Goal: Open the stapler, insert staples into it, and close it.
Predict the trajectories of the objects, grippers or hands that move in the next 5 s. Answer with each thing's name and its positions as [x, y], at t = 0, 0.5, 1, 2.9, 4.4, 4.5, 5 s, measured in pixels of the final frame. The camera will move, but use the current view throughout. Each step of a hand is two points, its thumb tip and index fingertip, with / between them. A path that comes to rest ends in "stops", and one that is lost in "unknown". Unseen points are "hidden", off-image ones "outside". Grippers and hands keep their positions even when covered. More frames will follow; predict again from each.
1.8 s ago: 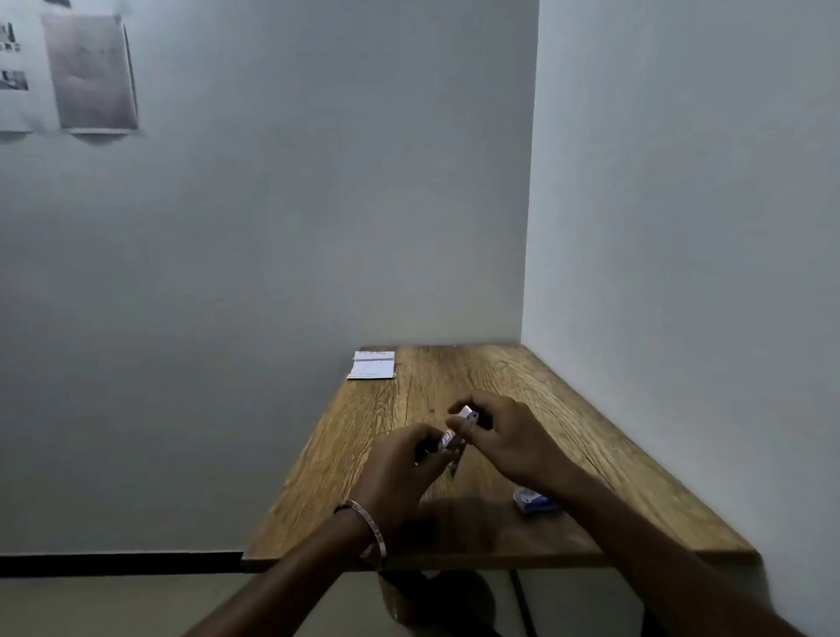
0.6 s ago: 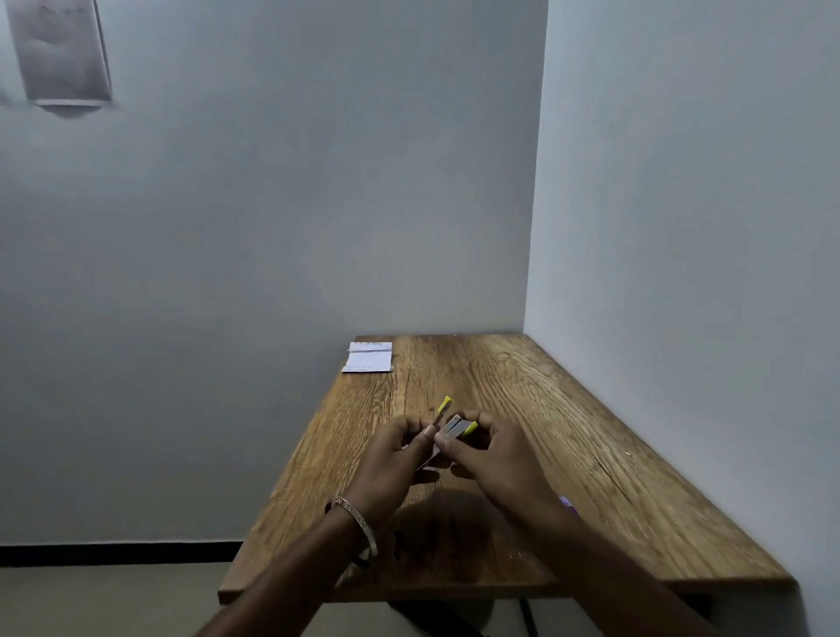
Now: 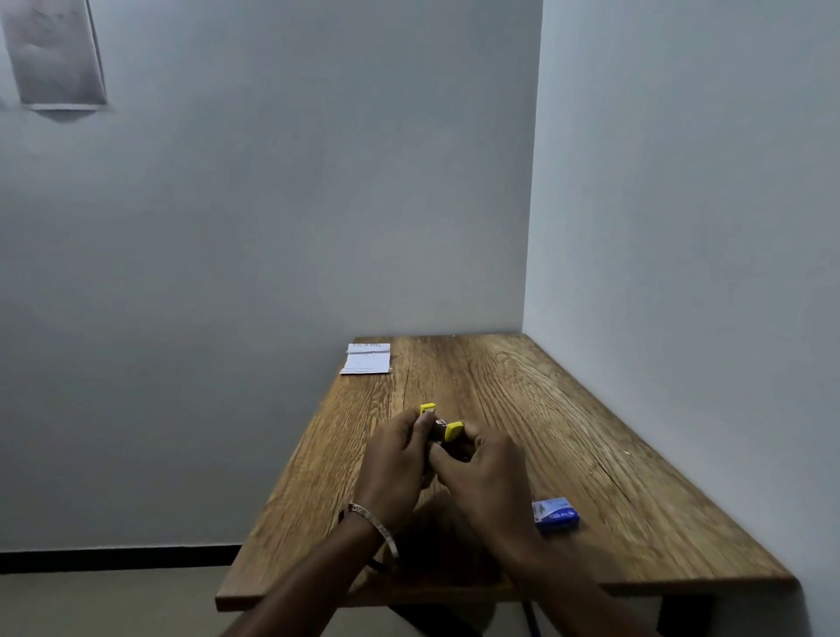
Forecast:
metal stapler with yellow tips: [438, 431] [423, 439] [423, 443] [397, 440] [384, 447] [387, 444] [393, 442]
left hand: [431, 411]/[443, 436] [393, 389]/[410, 408] [388, 429]/[408, 434] [424, 431]/[422, 425] [419, 443]/[430, 439] [418, 440]/[430, 438] [418, 436]/[427, 436]
right hand: [429, 445]/[428, 443] [427, 442]/[430, 438] [450, 446]/[454, 433] [464, 410]/[459, 402] [412, 420]/[398, 390] [445, 410]/[430, 387] [468, 430]/[448, 401]

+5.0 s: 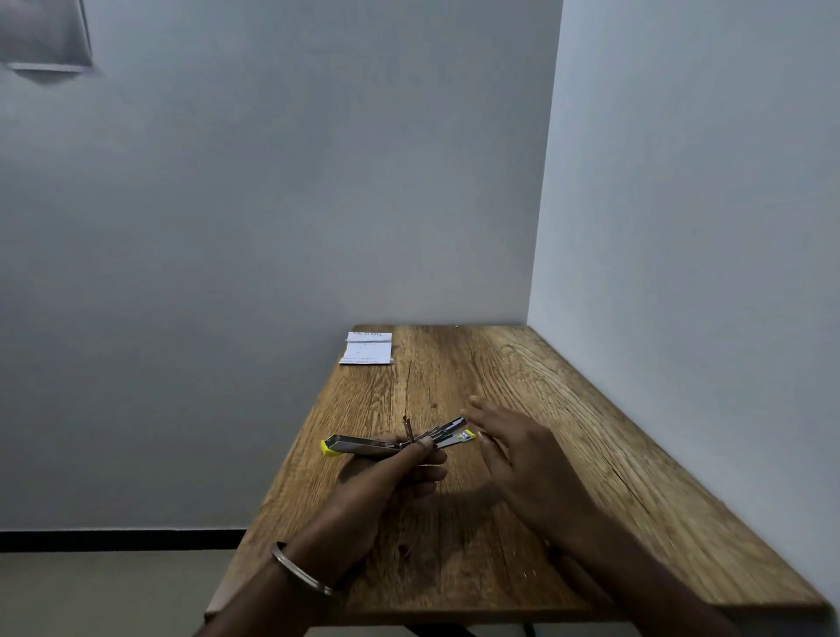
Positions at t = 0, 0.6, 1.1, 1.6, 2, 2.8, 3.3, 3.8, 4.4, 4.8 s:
metal stapler with yellow tips: [400, 445] [391, 444] [387, 442] [396, 439] [416, 423] [435, 427] [394, 410] [392, 444] [399, 449] [407, 453]
short strip of staples: hidden hidden hidden hidden hidden hidden [484, 472] [520, 467] [555, 462] [555, 462]
left hand: [428, 440]/[436, 438] [423, 441]/[437, 434] [418, 436]/[434, 429] [427, 438]/[427, 421] [420, 416]/[451, 401] [425, 423]/[462, 405] [418, 414]/[424, 409] [419, 445]/[429, 446] [423, 453]/[435, 453] [436, 464]/[442, 463]
right hand: [481, 434]/[460, 402] [467, 415]/[455, 380] [455, 413]/[467, 356] [464, 436]/[451, 436] [468, 410]/[433, 402] [484, 411]/[444, 396] [482, 476]/[454, 436] [548, 447]/[524, 392] [532, 436]/[521, 394] [445, 449]/[437, 425]

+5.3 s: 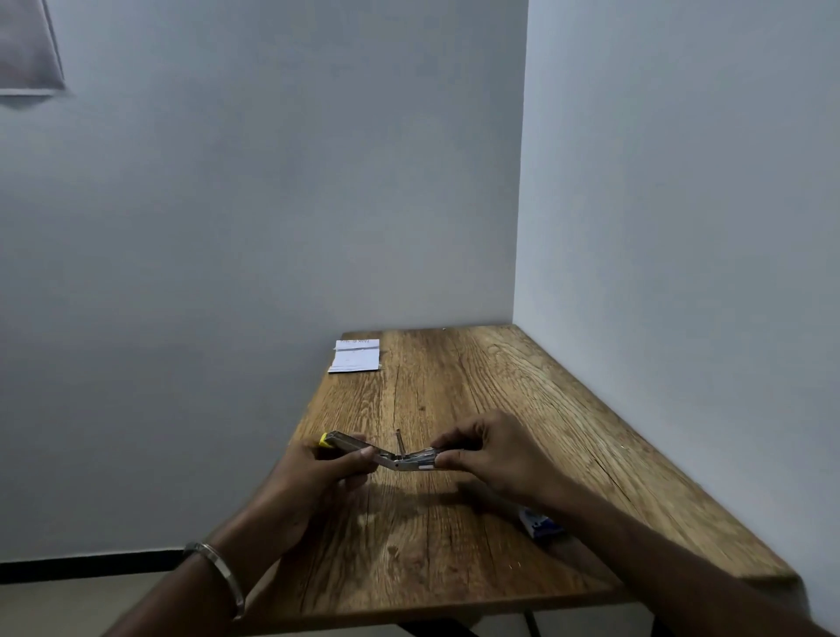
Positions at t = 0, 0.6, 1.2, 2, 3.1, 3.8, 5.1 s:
metal stapler with yellow tips: [394, 462] [393, 477] [401, 482] stops
blue staple box: [541, 523] [541, 523] [541, 523] [535, 514] [523, 516] [520, 522] [525, 523]
left hand: [370, 458]/[366, 443] [367, 482]/[361, 468] [360, 480]/[351, 453] [492, 487]/[495, 491] [508, 522]/[508, 494] stops
right hand: [438, 460]/[433, 445] [437, 475]/[432, 462] [565, 488]/[553, 459] [536, 524]/[527, 492] [550, 531]/[532, 482] [542, 512]/[535, 506] [549, 515]/[537, 507]

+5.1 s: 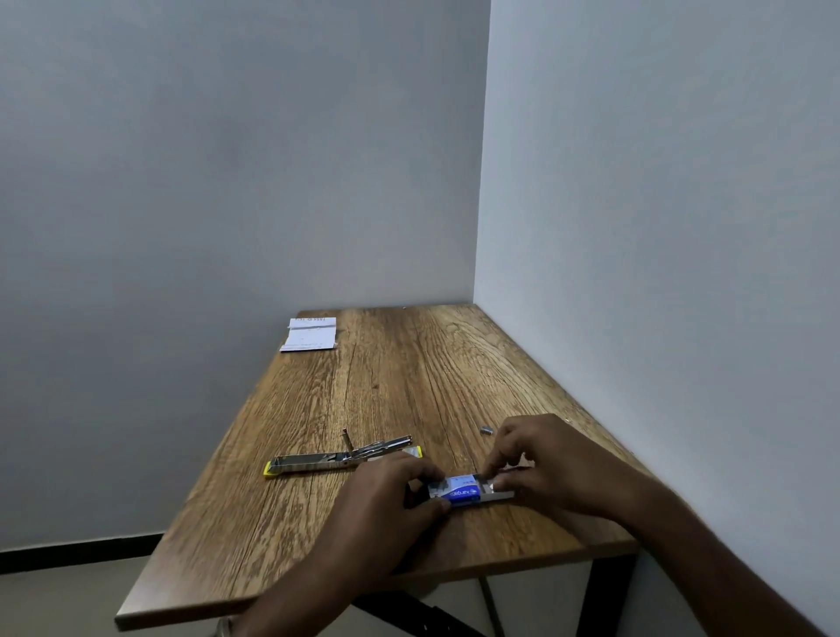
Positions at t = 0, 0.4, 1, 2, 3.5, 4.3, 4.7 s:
shiny strip of staples: hidden hidden [488, 473] [395, 427] [379, 433] [368, 443] [372, 447]
left hand: [453, 495]/[451, 466] [454, 493]/[451, 464] [452, 494]/[449, 463] [314, 429]/[310, 419] [334, 427]/[325, 409] [341, 452]/[335, 437] [341, 450]/[333, 439]
right hand: [490, 483]/[479, 476] [491, 471]/[483, 470] [490, 472]/[486, 469] [396, 428]/[394, 416] [387, 432]/[381, 425] [382, 441]/[373, 436] [384, 448]/[375, 445]

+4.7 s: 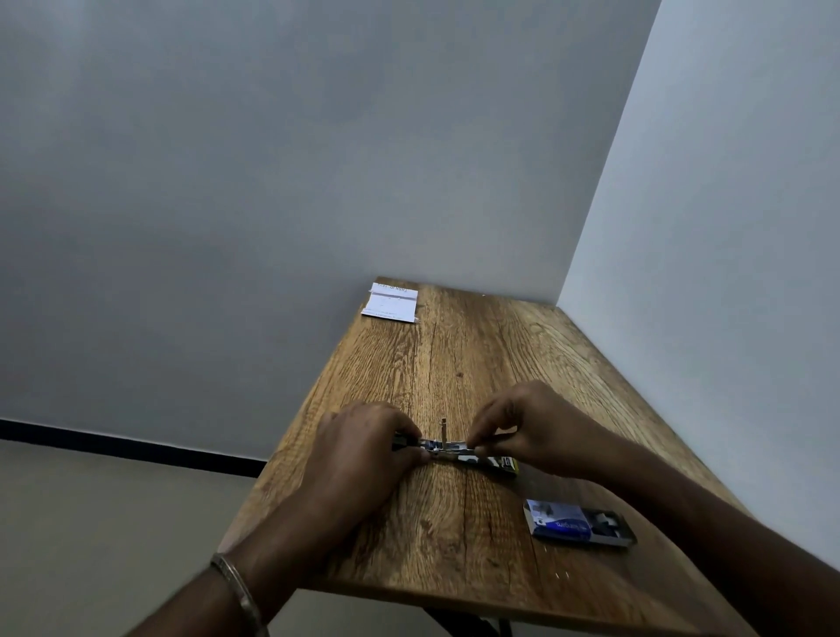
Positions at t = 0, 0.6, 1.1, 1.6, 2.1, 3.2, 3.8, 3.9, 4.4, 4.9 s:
metal stapler with yellow tips: [441, 452] [441, 451] [442, 450] [442, 449] [442, 449] [486, 422] [490, 432] [492, 426] [548, 409] [581, 414]
left hand: [433, 443]/[424, 427] [434, 443]/[424, 430] [435, 445]/[425, 429] [433, 443]/[426, 430] [432, 449]/[425, 432] [482, 421]/[482, 407] [496, 422]/[496, 415] [495, 414]/[492, 405] [561, 413]/[549, 400] [536, 370]/[520, 373]
right hand: [477, 451]/[468, 445] [507, 462]/[489, 445] [508, 423]/[502, 410] [467, 434]/[458, 424] [497, 445]/[488, 395] [513, 428]/[505, 422] [523, 424]/[514, 418] [524, 417]/[514, 408] [568, 376]/[527, 383] [609, 362]/[556, 378]

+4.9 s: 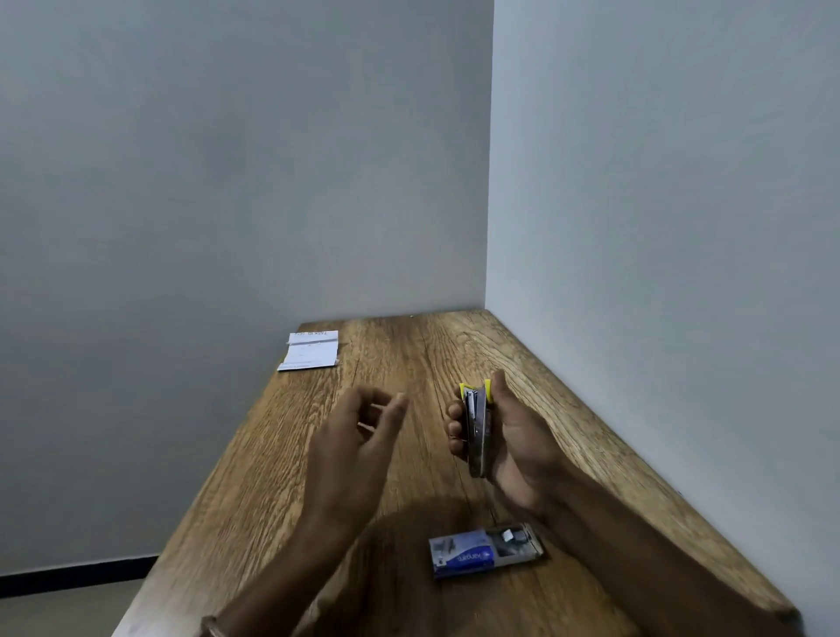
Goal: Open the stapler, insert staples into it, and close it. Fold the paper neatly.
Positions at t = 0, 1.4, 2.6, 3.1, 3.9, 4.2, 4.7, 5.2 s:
metal stapler with yellow tips: [476, 428] [441, 441] [438, 451] stops
white paper with writing: [310, 351] [310, 351] [310, 351] [307, 348] [313, 361] [319, 385] [318, 454] [319, 462]
left hand: [405, 401]/[400, 405] [344, 400]/[357, 417] [276, 383]/[274, 392] [296, 368]/[290, 357] [297, 381]/[294, 392] [299, 412]/[294, 423] [296, 491]/[296, 499] [289, 517]/[292, 481]
right hand: [493, 368]/[448, 398] [445, 468]/[426, 426] [350, 386]/[343, 366] [305, 372]/[306, 359] [326, 380]/[321, 382] [336, 412]/[327, 410] [341, 510]/[349, 510] [336, 511]/[333, 476]

